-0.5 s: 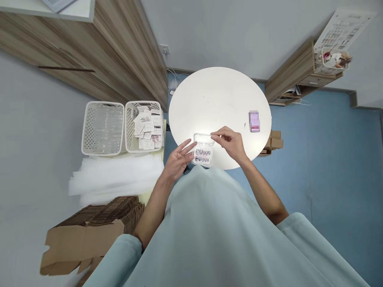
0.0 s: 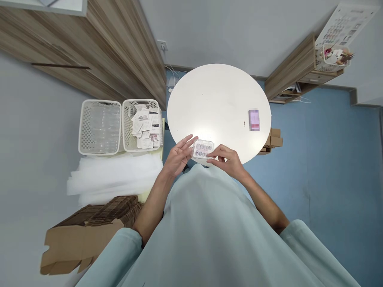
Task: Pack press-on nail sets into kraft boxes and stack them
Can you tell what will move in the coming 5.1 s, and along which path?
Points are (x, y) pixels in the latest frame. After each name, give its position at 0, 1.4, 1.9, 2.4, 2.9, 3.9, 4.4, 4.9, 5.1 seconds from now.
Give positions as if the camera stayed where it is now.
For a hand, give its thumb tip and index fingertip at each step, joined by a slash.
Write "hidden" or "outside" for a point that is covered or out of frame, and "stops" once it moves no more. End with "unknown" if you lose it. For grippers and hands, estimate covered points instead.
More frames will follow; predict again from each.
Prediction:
clear plastic case of press-on nails: (203, 149) (190, 144) (190, 149) stops
white foam wrap sheet: (116, 172) (116, 172) (116, 172) (116, 172) (113, 174) (92, 179) (166, 137) (213, 139) (214, 144)
left hand: (193, 147)/(194, 135) (188, 148)/(184, 145) (186, 153)/(184, 150) (154, 168)/(152, 163) (127, 175)/(115, 173) (139, 168)/(140, 167) (209, 142)/(210, 143) unknown
right hand: (207, 160)/(206, 157) (194, 149)/(195, 153) (193, 153)/(194, 153) (179, 159)/(180, 158) (138, 172)/(140, 170) (141, 172)/(144, 161) (209, 141)/(210, 141) (237, 132)/(236, 135) (236, 136)/(235, 138)

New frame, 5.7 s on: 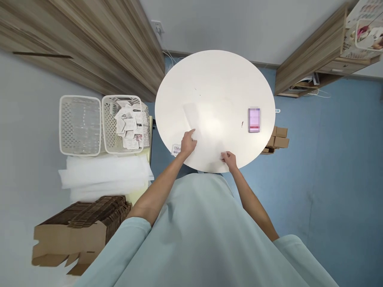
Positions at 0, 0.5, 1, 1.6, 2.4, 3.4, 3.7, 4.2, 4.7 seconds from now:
clear plastic case of press-on nails: (177, 149) (179, 151) (191, 148) (210, 148) hidden hidden hidden hidden hidden
white foam wrap sheet: (205, 140) (207, 134) (210, 135) (213, 131) (204, 126) (202, 128) (203, 130) (202, 130) (200, 130)
left hand: (194, 141)/(195, 130) (178, 155)/(180, 144) (188, 154)/(189, 142) (206, 154)/(210, 144) (202, 150)/(201, 151) (198, 152)/(198, 152) (205, 158)/(206, 147) (201, 160)/(207, 150) (202, 156)/(201, 147)
right hand: (220, 151)/(222, 155) (220, 145)/(221, 150) (225, 148)/(226, 150) (228, 150)/(227, 152) (203, 157)/(202, 158) (209, 151)/(211, 152) (209, 151)/(211, 152) (211, 151)/(211, 151) (212, 153)/(207, 148)

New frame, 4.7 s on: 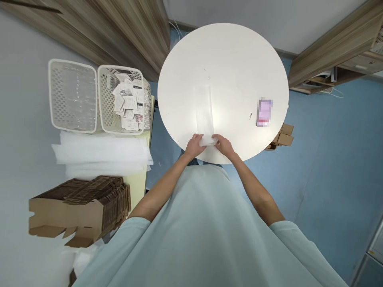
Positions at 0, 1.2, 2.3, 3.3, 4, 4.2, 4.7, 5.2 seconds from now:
white foam wrap sheet: (205, 117) (203, 114) (204, 123) (204, 130) (203, 132) (203, 132) (201, 134) (197, 134)
left hand: (204, 145)/(205, 136) (202, 134)/(203, 124) (202, 138)/(201, 137) (202, 147)/(204, 134) (200, 139)/(197, 141) (199, 138)/(197, 140) (195, 137)/(190, 135) (191, 138)/(188, 136)
right hand: (215, 143)/(211, 138) (209, 137)/(205, 128) (208, 135)/(209, 134) (207, 147)/(204, 135) (208, 138)/(208, 137) (209, 135)/(210, 131) (202, 142)/(202, 133) (199, 139)/(198, 135)

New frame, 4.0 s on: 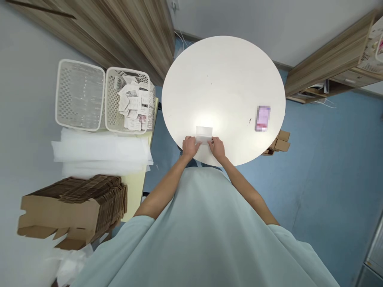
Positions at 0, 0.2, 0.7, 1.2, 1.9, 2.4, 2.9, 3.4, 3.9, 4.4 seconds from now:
white foam wrap sheet: (204, 135) (204, 135) (202, 137) (198, 136) (180, 127) stops
left hand: (200, 142)/(198, 143) (200, 140)/(198, 142) (196, 139)/(191, 137) (192, 140)/(189, 138) (171, 132)/(171, 128) (169, 156)/(169, 151) (158, 175)/(158, 170) (95, 222)/(95, 216) (88, 222)/(97, 215) (91, 222)/(98, 214)
right hand: (209, 141)/(209, 140) (209, 138)/(211, 134) (202, 144)/(203, 136) (200, 141)/(199, 137) (185, 137)/(183, 130) (195, 145)/(193, 141) (185, 161)/(184, 157) (128, 198)/(131, 190) (99, 223)/(97, 218) (103, 218)/(106, 212)

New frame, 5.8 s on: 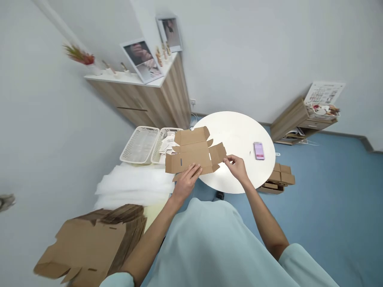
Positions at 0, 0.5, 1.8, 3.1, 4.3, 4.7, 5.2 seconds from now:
kraft cardboard mailer box: (194, 153) (228, 158) (226, 164) stops
left hand: (190, 177)/(203, 169) (225, 175)/(232, 172) (214, 176)/(213, 170) (221, 173)/(218, 170) (216, 172)/(216, 173) stops
right hand: (225, 159)/(223, 161) (247, 164)/(246, 169) (230, 180)/(231, 162) (230, 177)/(231, 163) (231, 176)/(231, 162) (243, 173)/(244, 170) (244, 171)/(246, 172)

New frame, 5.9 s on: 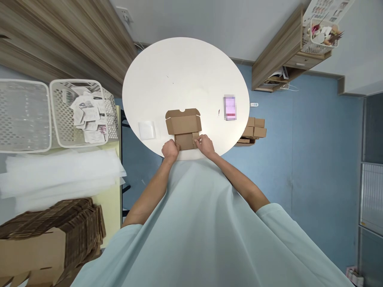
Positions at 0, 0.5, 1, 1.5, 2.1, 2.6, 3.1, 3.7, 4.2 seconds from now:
white foam wrap sheet: (147, 130) (147, 130) (147, 130) (147, 130) (147, 131) (167, 141) (184, 139) (187, 140) (188, 140)
left hand: (176, 145)/(175, 145) (177, 146)/(176, 147) (176, 144)/(175, 145) (159, 135)/(154, 134) (148, 133)/(141, 133) (167, 142)/(166, 144) (183, 141)/(178, 141) (185, 141)/(182, 140) (172, 127)/(165, 119)
right hand: (196, 140)/(197, 141) (202, 141)/(202, 144) (201, 139)/(201, 141) (199, 137)/(203, 144) (198, 137)/(200, 145) (185, 141)/(186, 143) (191, 140)/(191, 142) (197, 141)/(194, 145) (203, 125)/(206, 124)

